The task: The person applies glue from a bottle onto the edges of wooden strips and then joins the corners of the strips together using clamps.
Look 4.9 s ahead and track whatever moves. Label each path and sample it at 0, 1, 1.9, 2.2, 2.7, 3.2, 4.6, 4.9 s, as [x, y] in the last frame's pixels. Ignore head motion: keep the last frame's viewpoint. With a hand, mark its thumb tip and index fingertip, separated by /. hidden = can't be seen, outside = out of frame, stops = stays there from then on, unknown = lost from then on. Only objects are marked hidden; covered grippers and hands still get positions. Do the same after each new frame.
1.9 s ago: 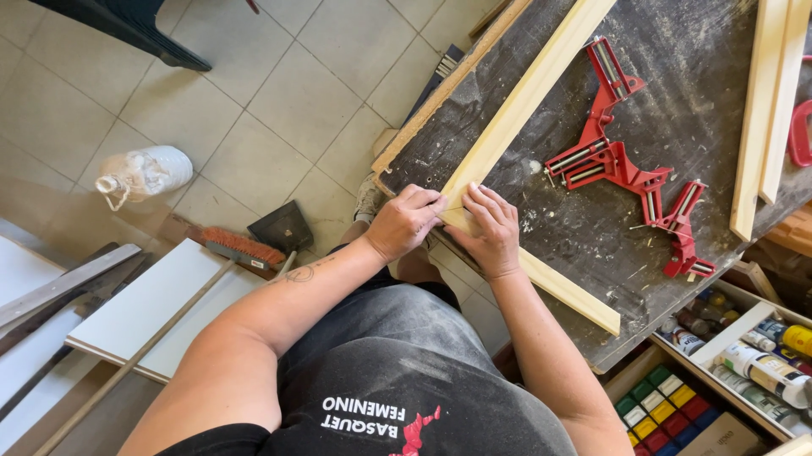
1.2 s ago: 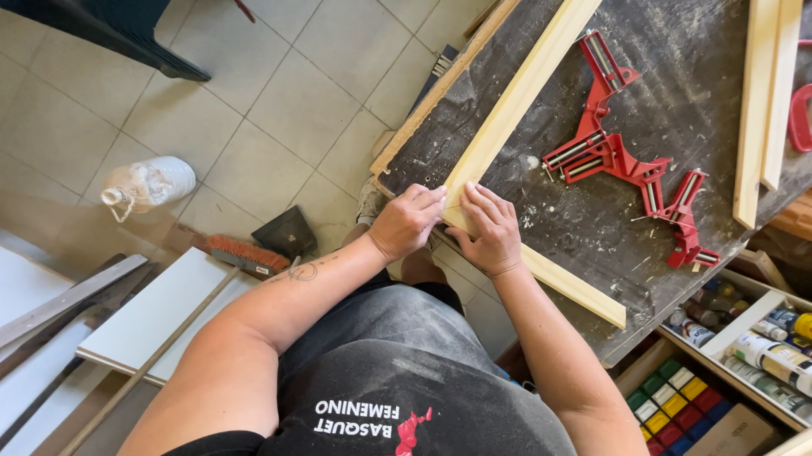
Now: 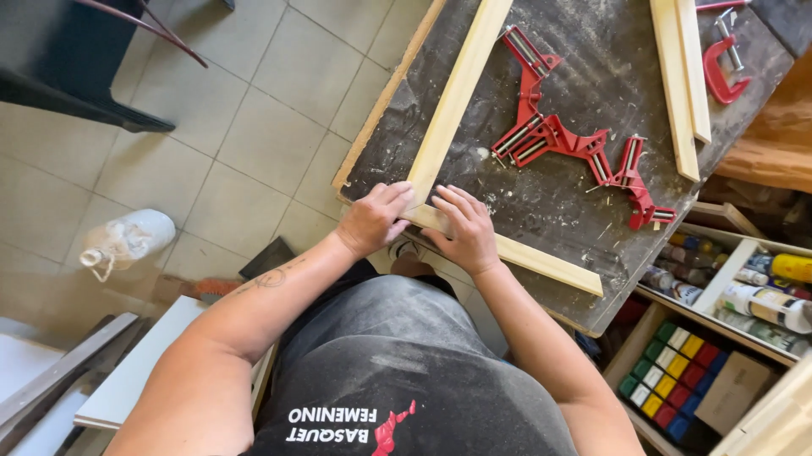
long mitered wooden strip: [459, 91] [447, 67] [443, 78] stops
short mitered wooden strip: [507, 250] [490, 239] [485, 239] stops
left hand: [405, 224]/[414, 191] [383, 208]/[399, 167] [381, 201]/[382, 192] [383, 204]/[383, 188] [374, 199]/[375, 206] [372, 199]/[369, 206] [372, 196]/[369, 204] [373, 202]/[370, 194]
right hand: [421, 229]/[432, 200] [391, 209]/[396, 188] [391, 209]/[408, 190] [390, 212]/[409, 189] [390, 214]/[409, 191] [382, 213]/[403, 179] [388, 212]/[407, 192] [385, 213]/[401, 180]

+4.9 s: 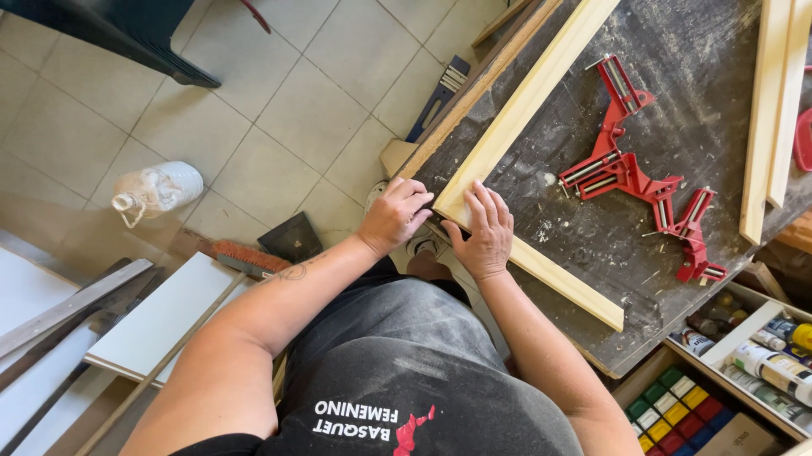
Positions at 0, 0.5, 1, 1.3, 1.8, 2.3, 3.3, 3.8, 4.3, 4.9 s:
red corner clamp: [610, 123] [610, 123] [610, 123] [608, 122] [608, 115] [586, 284] [392, 230] [393, 231] [434, 259] [435, 275]
left hand: [432, 209]/[432, 200] [435, 206]/[432, 206] [433, 213]/[439, 195] [419, 212]/[422, 199] [417, 274]/[415, 263] [569, 310]/[533, 241] [361, 174]/[361, 186] [361, 169]/[362, 182] [416, 202]/[417, 214] [425, 225]/[424, 233]
right hand: [442, 222]/[468, 193] [442, 220]/[462, 194] [453, 218]/[475, 193] [593, 154]/[625, 152] [598, 133]/[637, 125] [628, 283]/[595, 299] [517, 272]/[472, 269] [563, 294]/[476, 270] [593, 319]/[493, 301] [614, 345]/[505, 319]

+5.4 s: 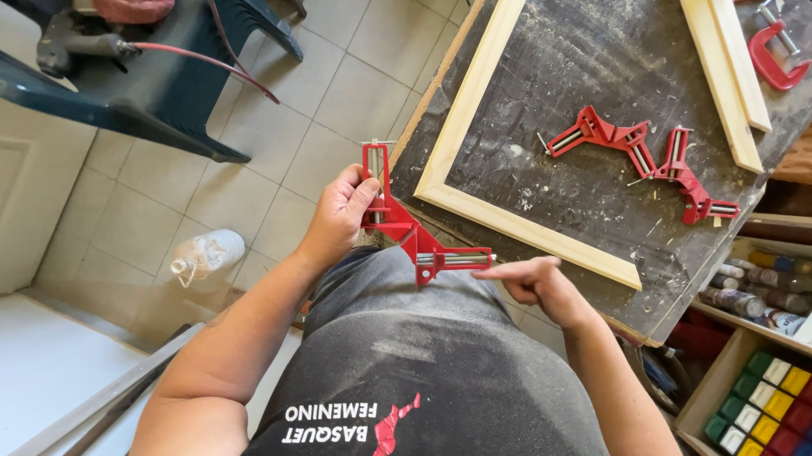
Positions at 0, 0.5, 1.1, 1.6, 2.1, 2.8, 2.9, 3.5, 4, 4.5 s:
red corner clamp: [406, 229] [472, 215] [485, 246] [484, 252] stops
left hand: [377, 179]/[381, 189] [407, 180]/[415, 201] [359, 208]/[403, 220] [349, 223]/[388, 236] [352, 236]/[392, 249] [356, 253]/[396, 237] [362, 253]/[396, 244] [361, 256]/[394, 251] [354, 254]/[394, 243] [349, 266]/[397, 239]
right hand: [554, 260]/[484, 267] [504, 214]/[500, 220] [513, 233]/[513, 244] [506, 239]/[508, 248] [505, 241]/[508, 253] stops

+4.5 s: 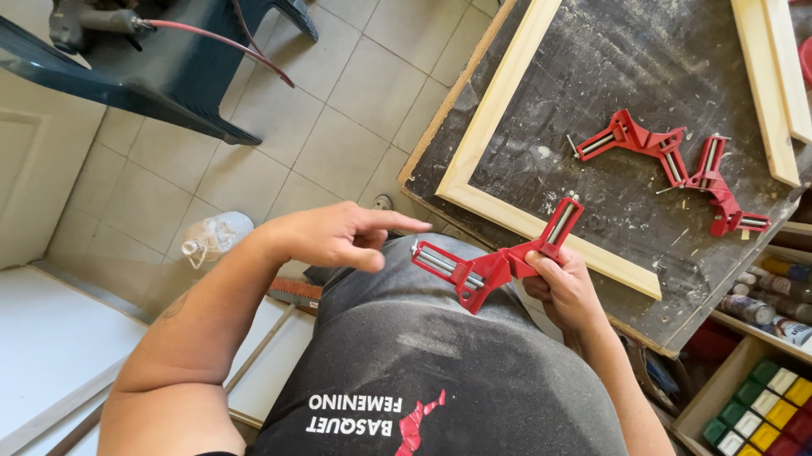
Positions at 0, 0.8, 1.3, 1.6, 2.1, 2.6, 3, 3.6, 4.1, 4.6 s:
red corner clamp: [505, 263] [516, 221] [529, 230] [522, 235] [514, 236] [504, 244] [501, 239] [499, 226] stops
left hand: [376, 273]/[424, 246] [470, 272]/[475, 252] [445, 199]/[461, 138] [424, 207]/[464, 175] [408, 259]/[453, 189] [389, 277]/[433, 213] [389, 268]/[444, 206] [388, 255]/[446, 194] [394, 252]/[444, 183] [384, 257]/[436, 194]
right hand: [528, 252]/[532, 265] [536, 212]/[534, 202] [537, 225]/[521, 198] [530, 233]/[511, 209] [521, 237]/[502, 219] [509, 243]/[492, 226] [510, 234]/[493, 219] [509, 230]/[491, 215] [504, 224]/[489, 210] [502, 228]/[486, 212]

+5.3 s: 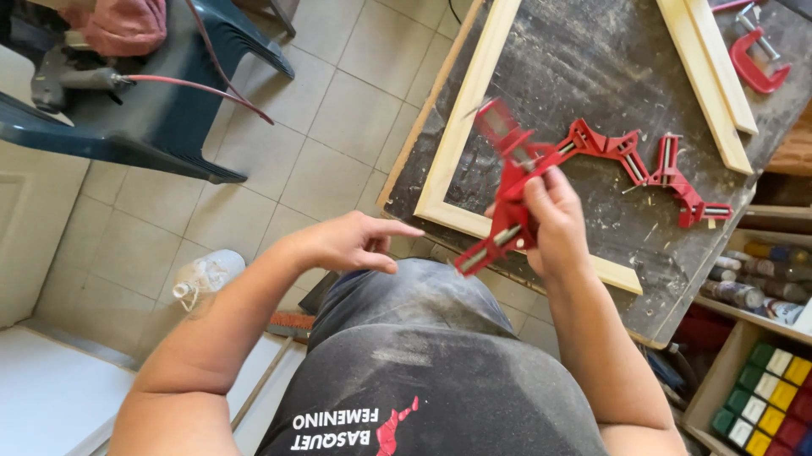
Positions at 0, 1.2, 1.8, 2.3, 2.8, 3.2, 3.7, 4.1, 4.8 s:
red corner clamp: [514, 190] [534, 204] [500, 257] [443, 229] [431, 215] [435, 222] [443, 213] [444, 208] [448, 199]
left hand: [394, 273]/[418, 239] [433, 323]/[463, 284] [493, 242]/[495, 219] [442, 244]/[436, 231] [437, 215]/[432, 210] [404, 220]/[391, 203] [412, 203]/[422, 183] [418, 195]/[428, 178] [427, 185]/[432, 172]
right hand: [530, 184]/[519, 169] [563, 188]/[547, 177] [491, 228]/[470, 243] [509, 215]/[474, 238] [452, 240]/[453, 227] [468, 231]/[460, 224] [475, 226]/[468, 218] [472, 224]/[467, 214] [475, 218]/[473, 211]

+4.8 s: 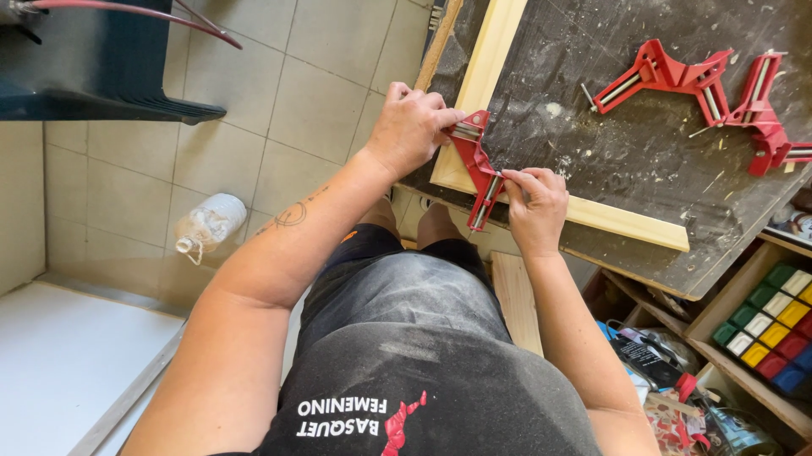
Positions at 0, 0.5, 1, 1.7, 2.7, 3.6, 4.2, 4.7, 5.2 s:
left hand: [448, 143]/[453, 127] [446, 142]/[454, 123] [441, 140]/[450, 119] [440, 139]/[449, 119] [432, 168]/[432, 166] [432, 202]/[433, 156] [436, 134]/[447, 110] [434, 131]/[439, 108] [420, 130]/[401, 106]
right hand: [506, 181]/[505, 175] [505, 181]/[503, 174] [495, 181]/[494, 168] [502, 186]/[501, 172] [467, 200]/[489, 160] [457, 199]/[477, 111] [458, 198]/[464, 111] stops

